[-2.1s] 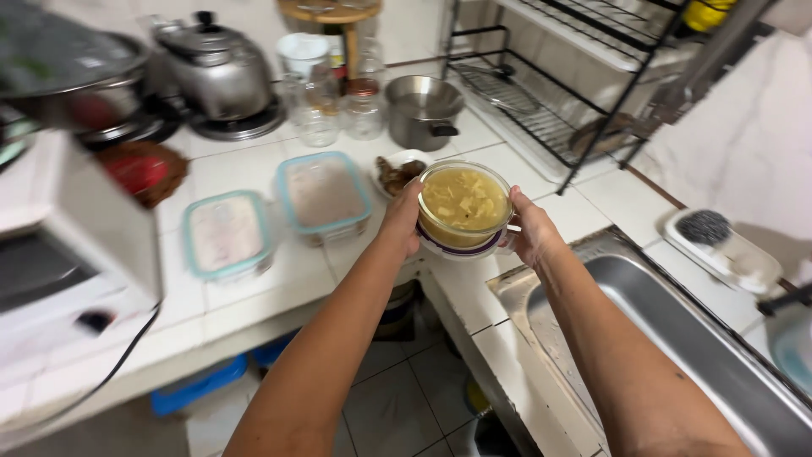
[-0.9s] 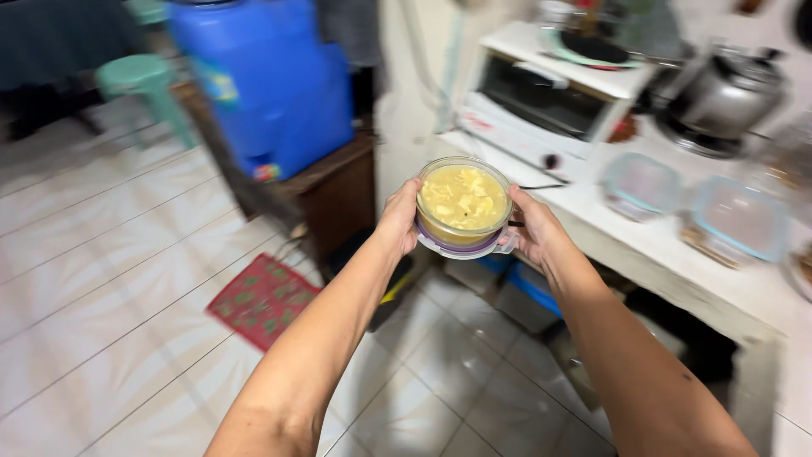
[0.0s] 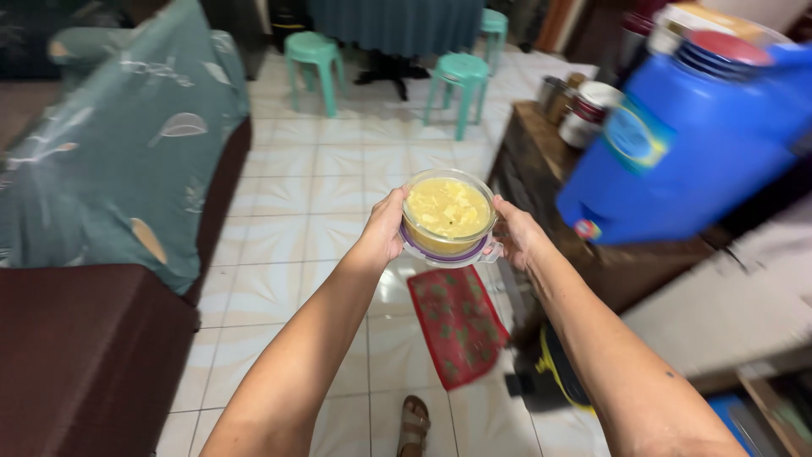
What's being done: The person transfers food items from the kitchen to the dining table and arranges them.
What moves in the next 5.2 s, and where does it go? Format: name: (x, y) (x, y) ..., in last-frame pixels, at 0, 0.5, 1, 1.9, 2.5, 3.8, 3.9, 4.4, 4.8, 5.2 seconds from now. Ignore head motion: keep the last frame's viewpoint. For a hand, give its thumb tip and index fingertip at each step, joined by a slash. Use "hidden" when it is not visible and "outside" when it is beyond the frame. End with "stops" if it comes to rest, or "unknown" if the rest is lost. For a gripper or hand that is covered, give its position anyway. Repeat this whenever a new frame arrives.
glass soup bowl with purple-rimmed lid as base: (448, 217) (372, 125) (339, 64) outside outside outside outside outside stops
left hand: (403, 188)/(417, 189) (334, 124)/(347, 133) (315, 73)/(328, 81) (326, 9)/(337, 15) outside outside outside outside stops
right hand: (496, 196)/(482, 210) (414, 119)/(405, 136) (382, 72)/(376, 88) (376, 11)/(372, 25) outside outside outside outside stops

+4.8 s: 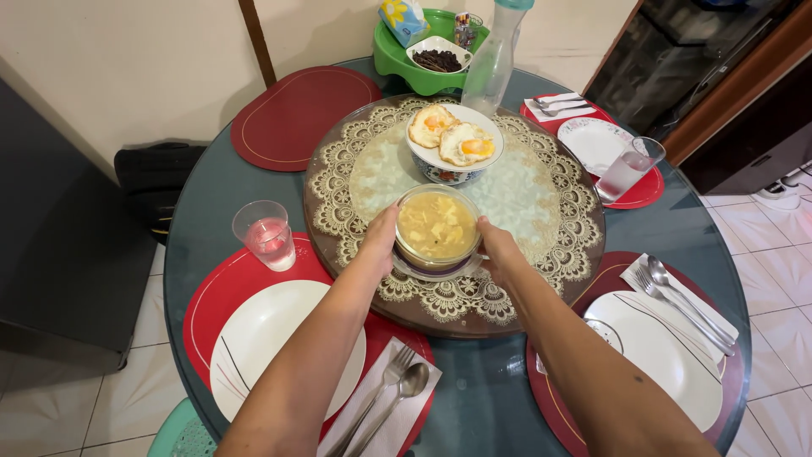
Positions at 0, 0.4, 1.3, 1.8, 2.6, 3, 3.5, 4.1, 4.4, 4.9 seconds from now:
white plate of fried eggs: (453, 137) (453, 137) (455, 133) (487, 120) (538, 155) (532, 156) stops
left hand: (393, 207)/(402, 203) (393, 208)/(400, 208) (417, 165)/(413, 150) (448, 153)/(445, 137) (515, 191)/(513, 189) (512, 195)/(506, 190) (515, 167)/(509, 177) (420, 169)/(429, 174) (395, 171)/(407, 174) (257, 267)/(276, 264)
right hand: (482, 219)/(469, 229) (481, 219)/(471, 233) (484, 169)/(488, 165) (518, 157)/(529, 147) (556, 190)/(568, 186) (548, 195)/(560, 191) (542, 187)/(548, 189) (492, 187)/(497, 184) (455, 184)/(459, 177) (361, 228)/(361, 221)

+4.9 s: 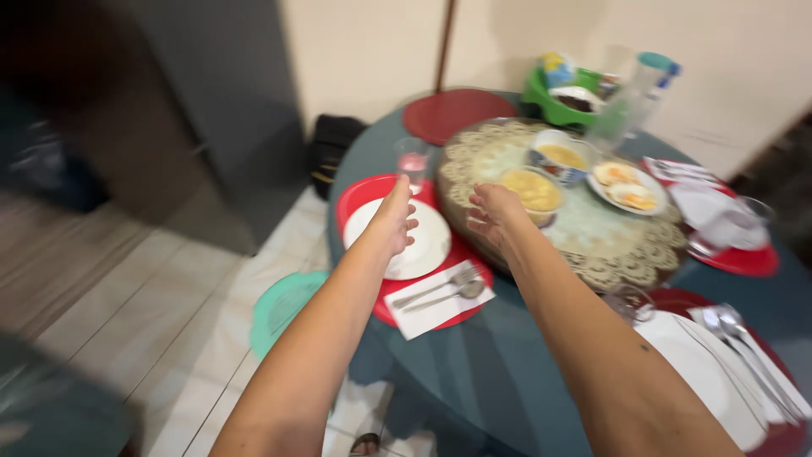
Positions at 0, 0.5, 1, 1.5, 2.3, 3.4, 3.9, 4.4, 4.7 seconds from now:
left hand: (404, 176)/(407, 192) (154, 252)/(188, 255) outside unknown
right hand: (476, 186)/(475, 186) (279, 209)/(291, 207) outside unknown

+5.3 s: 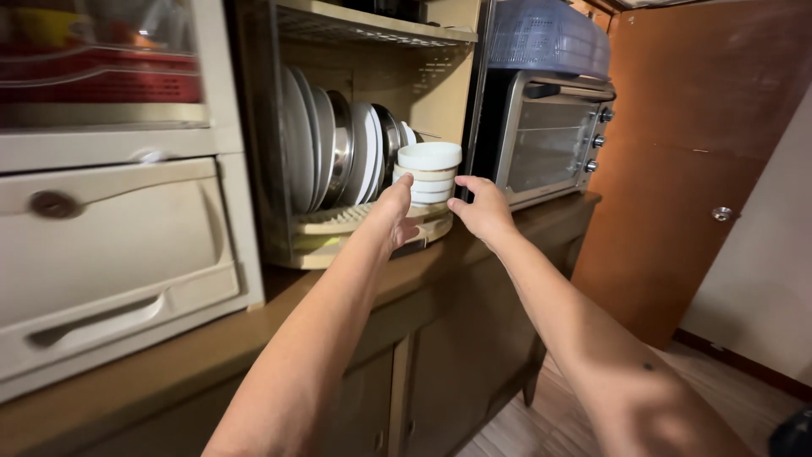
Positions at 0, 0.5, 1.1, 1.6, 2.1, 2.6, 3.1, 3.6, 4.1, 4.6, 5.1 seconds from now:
small plain white bowl: (429, 155) (431, 158) (427, 138) (386, 150) (374, 184) (382, 203) (384, 209) (388, 214) stops
small cream bowl with brown rim: (426, 173) (426, 173) (426, 173) (426, 173) (411, 174) (414, 165) (396, 173) (385, 190) stops
small white bowl with flower print: (429, 185) (429, 185) (429, 185) (429, 185) (429, 185) (429, 185) (429, 185) (422, 183) (415, 181) (412, 183) (407, 152)
left hand: (408, 174)/(407, 188) (406, 160)/(405, 173) (393, 134)/(405, 148) (370, 141)/(361, 147) (345, 172)/(350, 179) (349, 189)/(359, 196) (349, 192)/(359, 198) (342, 194)/(359, 194) (368, 185)/(361, 200) (370, 186)/(365, 199) (364, 183)/(362, 200)
right hand: (450, 202)/(459, 179) (444, 176)/(442, 156) (443, 151)/(441, 139) (410, 161)/(404, 151) (416, 183)/(413, 177) (422, 173)/(419, 168) (414, 183)/(410, 176) (406, 198)/(402, 192) (418, 173)/(411, 164) (424, 185)/(420, 180) (426, 161)/(423, 155)

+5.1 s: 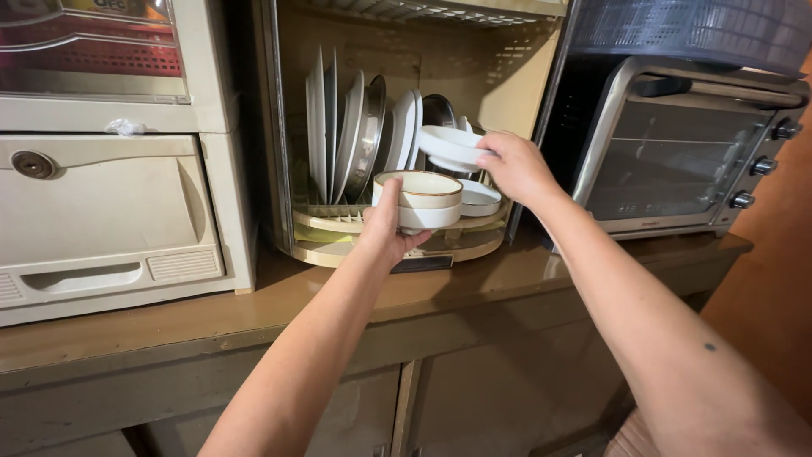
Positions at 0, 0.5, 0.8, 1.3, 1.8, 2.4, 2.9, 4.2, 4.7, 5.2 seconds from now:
small plain white bowl: (424, 216) (426, 215) (427, 217) (427, 218) (391, 213) (220, 301) outside hidden hidden hidden
small cream bowl with brown rim: (420, 190) (423, 197) (422, 201) (425, 200) (393, 196) (215, 289) outside hidden hidden hidden
small white bowl with flower print: (454, 147) (417, 170) (414, 173) (418, 172) (390, 166) (197, 255) outside hidden hidden hidden
left hand: (397, 176)/(402, 195) (377, 174)/(404, 190) (376, 173)/(405, 188) (374, 174)/(374, 189) (338, 167)/(364, 174) (93, 282)/(149, 273) outside unknown
right hand: (478, 160)/(477, 152) (446, 184)/(442, 173) (443, 191)/(439, 182) (457, 154)/(453, 180) (424, 159)/(414, 165) (245, 228)/(226, 238) outside unknown

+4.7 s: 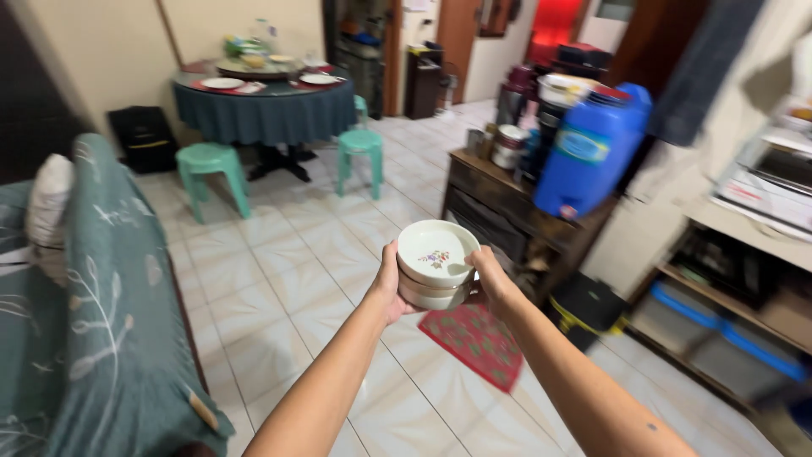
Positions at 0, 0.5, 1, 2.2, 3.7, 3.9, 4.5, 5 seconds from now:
small plain white bowl: (434, 300) (366, 220) (340, 167) (296, 112) (287, 116) stops
small cream bowl with brown rim: (434, 288) (366, 208) (338, 155) (294, 103) (284, 107) stops
small white bowl with flower print: (438, 254) (366, 187) (332, 142) (290, 96) (284, 104) (283, 104) (284, 103) (281, 91)
left hand: (393, 239)/(423, 254) (342, 175)/(346, 189) (313, 138)/(313, 148) (276, 94)/(273, 103) (271, 105)/(270, 108) (271, 105)/(270, 108) (271, 103)/(271, 104) (268, 90)/(269, 91)
right hand: (468, 257)/(464, 254) (390, 184)/(387, 183) (352, 138)/(350, 138) (303, 89)/(303, 93) (292, 99)/(294, 101) (292, 100)/(294, 102) (294, 102)/(295, 103) (292, 89)/(292, 89)

